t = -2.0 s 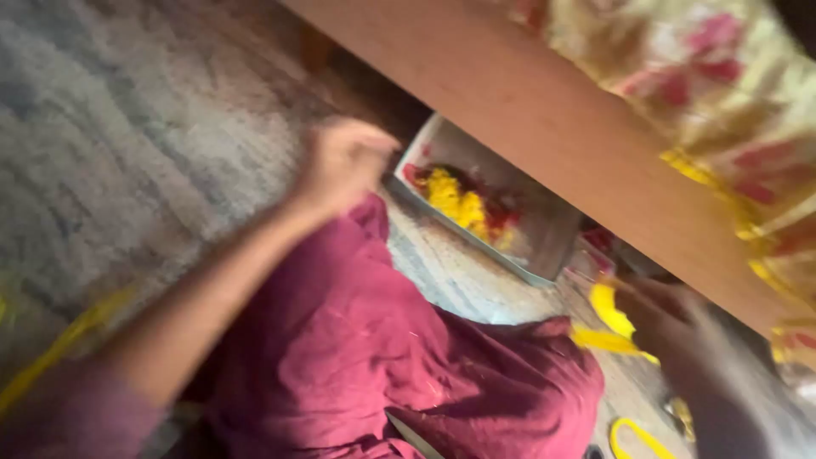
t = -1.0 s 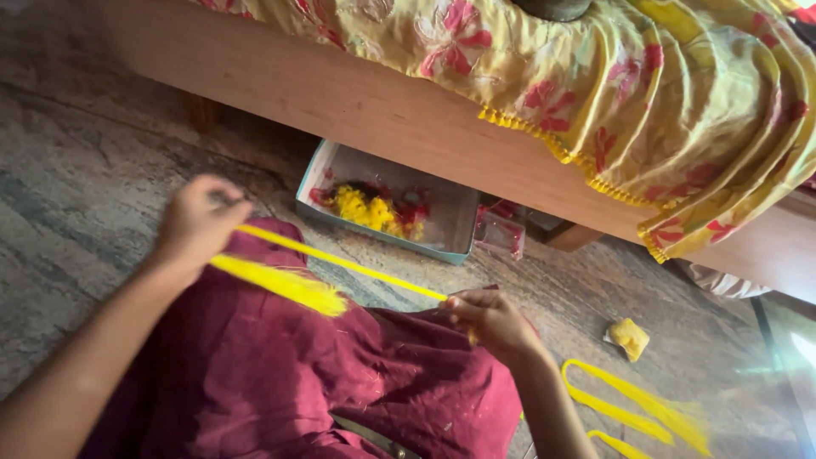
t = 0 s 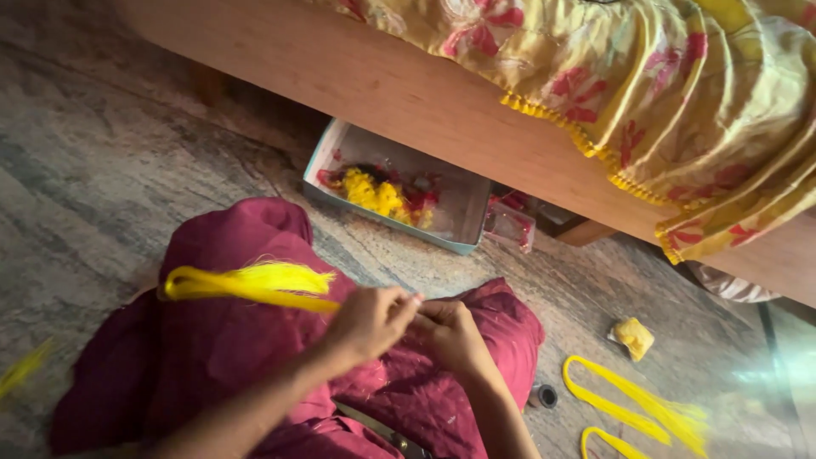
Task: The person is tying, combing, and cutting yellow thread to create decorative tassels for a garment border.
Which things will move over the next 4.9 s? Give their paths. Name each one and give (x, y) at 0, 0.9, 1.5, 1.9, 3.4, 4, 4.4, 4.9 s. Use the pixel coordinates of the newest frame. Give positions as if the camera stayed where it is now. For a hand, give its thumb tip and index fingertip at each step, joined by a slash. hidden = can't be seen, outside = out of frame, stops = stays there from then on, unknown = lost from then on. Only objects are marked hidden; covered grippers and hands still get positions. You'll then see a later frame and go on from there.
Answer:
yellow thread bundle: (210, 286) (251, 288) (253, 283) (208, 295) (189, 317) (188, 312) (188, 314) (205, 317)
black-handled scissors: (389, 436) (389, 436) (389, 436) hidden (433, 261) (427, 254) (428, 264) (418, 257)
left hand: (416, 302)/(405, 317) (463, 333)/(464, 328) (437, 242)/(440, 239) (410, 197)/(409, 197) (395, 190)/(394, 187) (397, 192)/(397, 189) (396, 185)/(395, 185) (400, 192)/(399, 191)
right hand: (406, 318)/(396, 317) (472, 332)/(461, 325) unknown

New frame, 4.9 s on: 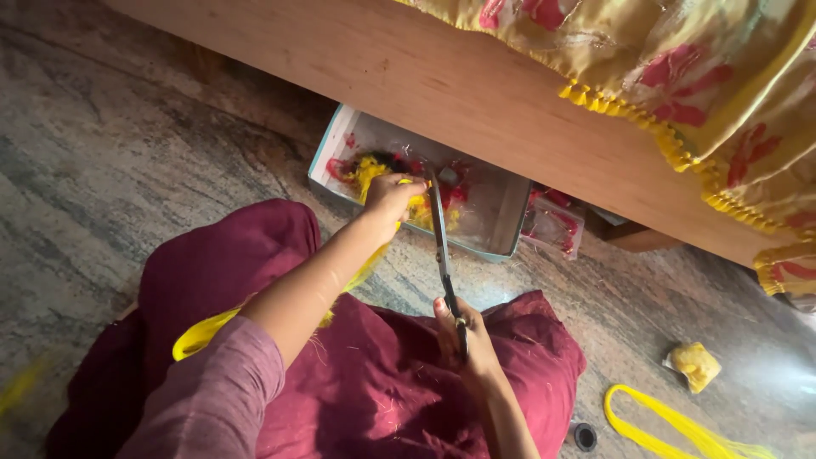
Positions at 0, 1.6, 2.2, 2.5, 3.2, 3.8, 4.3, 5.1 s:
yellow thread bundle: (204, 334) (312, 309) (315, 302) (308, 291) (196, 401) (209, 395) (210, 395) (223, 404)
black-handled scissors: (444, 265) hidden hidden hidden outside stops
sewing needle with thread loop: hidden hidden hidden hidden (594, 284) (600, 302) (604, 293) (614, 301)
left hand: (424, 186)/(422, 185) (353, 207)/(347, 206) (361, 211)/(361, 211) (386, 210)/(385, 212) (573, 283)/(573, 281) (578, 295)/(579, 293) (579, 277)/(584, 280) (588, 276)/(590, 288)

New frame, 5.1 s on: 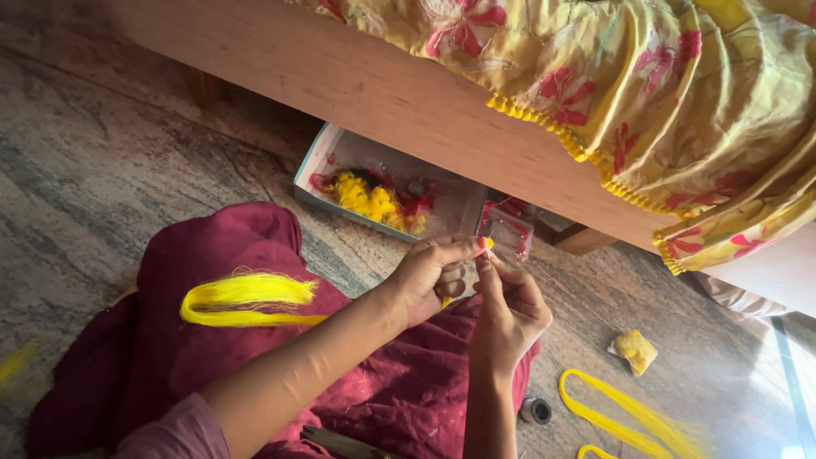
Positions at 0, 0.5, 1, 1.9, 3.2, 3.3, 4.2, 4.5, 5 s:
yellow thread bundle: (229, 315) (235, 314) (237, 322) (241, 321) (269, 314) (274, 318) (297, 316) (301, 314) (314, 315)
sewing needle with thread loop: (491, 256) (483, 302) (491, 297) (493, 310) (533, 326) (536, 327) (542, 363) (518, 364) (520, 366)
left hand: (475, 240)/(477, 249) (483, 257)/(485, 261) (477, 220)/(491, 257) (510, 258)/(515, 262) (542, 311)/(537, 317) (545, 304)/(539, 317) (533, 342)/(531, 333) (518, 346)/(524, 334) (513, 351)/(512, 347)
right hand: (489, 264)/(487, 267) (491, 269)/(491, 249) (513, 262)/(509, 266) (516, 279)/(519, 262) (542, 326)/(544, 309) (546, 324)/(545, 314) (541, 360)/(532, 349) (522, 376)/(517, 367) (523, 377)/(519, 373)

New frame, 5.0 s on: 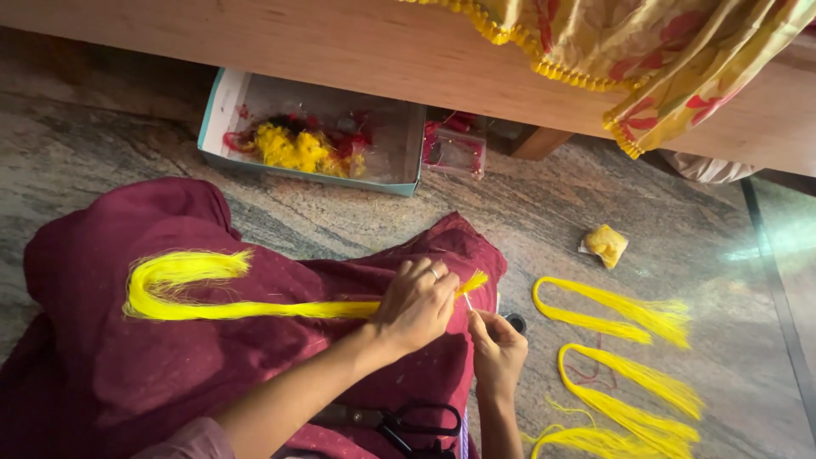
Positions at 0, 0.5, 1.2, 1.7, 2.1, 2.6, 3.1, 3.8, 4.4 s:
yellow thread bundle: (217, 311) (211, 315) (246, 308) (237, 308) (229, 307) (419, 246) (582, 43) (517, 206) (530, 241)
sewing needle with thread loop: (469, 303) (456, 312) (461, 300) (440, 301) (438, 294) hidden hidden hidden (621, 129)
left hand: (452, 292)/(452, 288) (447, 295)/(447, 300) (410, 301)/(411, 306) (425, 280)/(418, 279) (421, 290)/(414, 286) (322, 317)/(317, 311) (424, 258)/(427, 255) (594, 140)/(611, 94) (588, 158)/(588, 143)
right hand: (473, 314)/(470, 311) (458, 320)/(463, 319) (465, 312)/(466, 314) (442, 312)/(448, 307) (443, 306)/(449, 301) (506, 242)/(512, 242) (661, 42)/(676, 64) (636, 116)/(630, 107) (688, 59)/(670, 63)

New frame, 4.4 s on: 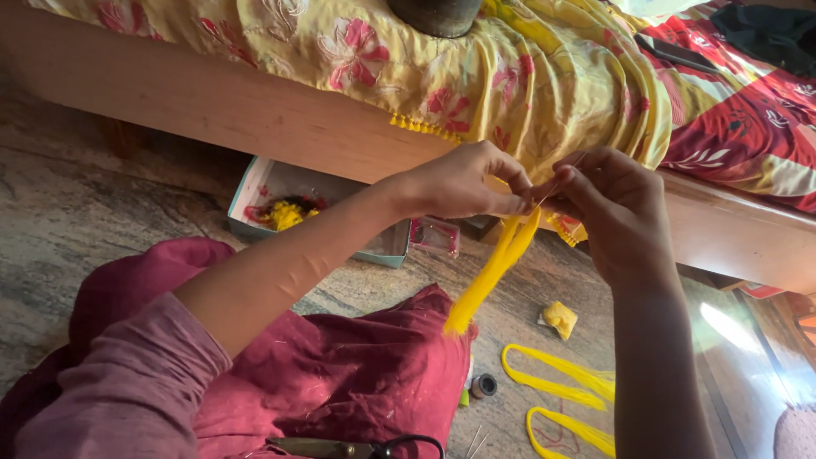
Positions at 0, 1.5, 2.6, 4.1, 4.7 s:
yellow thread bundle: (497, 261) (505, 273) (445, 338) (402, 347) (403, 345)
sewing needle with thread loop: (542, 200) (583, 157) hidden (325, 348) (323, 346)
purple comb: outside outside (424, 348) (463, 329) (471, 311)
left hand: (527, 215)/(529, 207) (569, 181)/(578, 179) (400, 365)/(409, 368) (335, 342)/(337, 336) (333, 340)/(336, 335)
right hand: (569, 170)/(562, 170) (482, 394)/(490, 395) (449, 390)/(450, 378) (469, 372)/(471, 360) (467, 355)/(468, 334)

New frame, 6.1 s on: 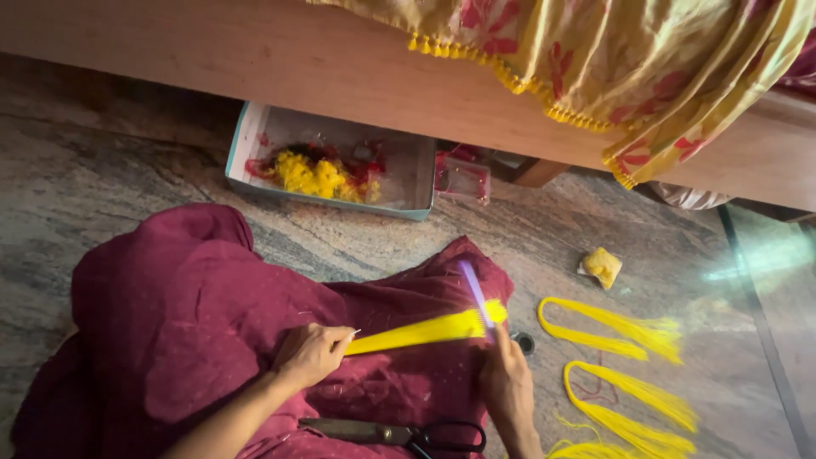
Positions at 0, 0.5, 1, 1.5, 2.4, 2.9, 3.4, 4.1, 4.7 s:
purple comb: (477, 297) (477, 294) (388, 336) (368, 342) (478, 291) (487, 295) (506, 299) (521, 313) (462, 332)
left hand: (350, 333)/(350, 335) (348, 337)/(349, 338) (347, 341)/(342, 345) stops
right hand: (498, 346)/(502, 323) (510, 345)/(515, 319) (434, 384)/(421, 352) (422, 383)/(413, 356) (497, 345)/(496, 319) (504, 345)/(511, 318) (509, 345)/(518, 321) (519, 347)/(526, 330) (501, 390)/(487, 353)

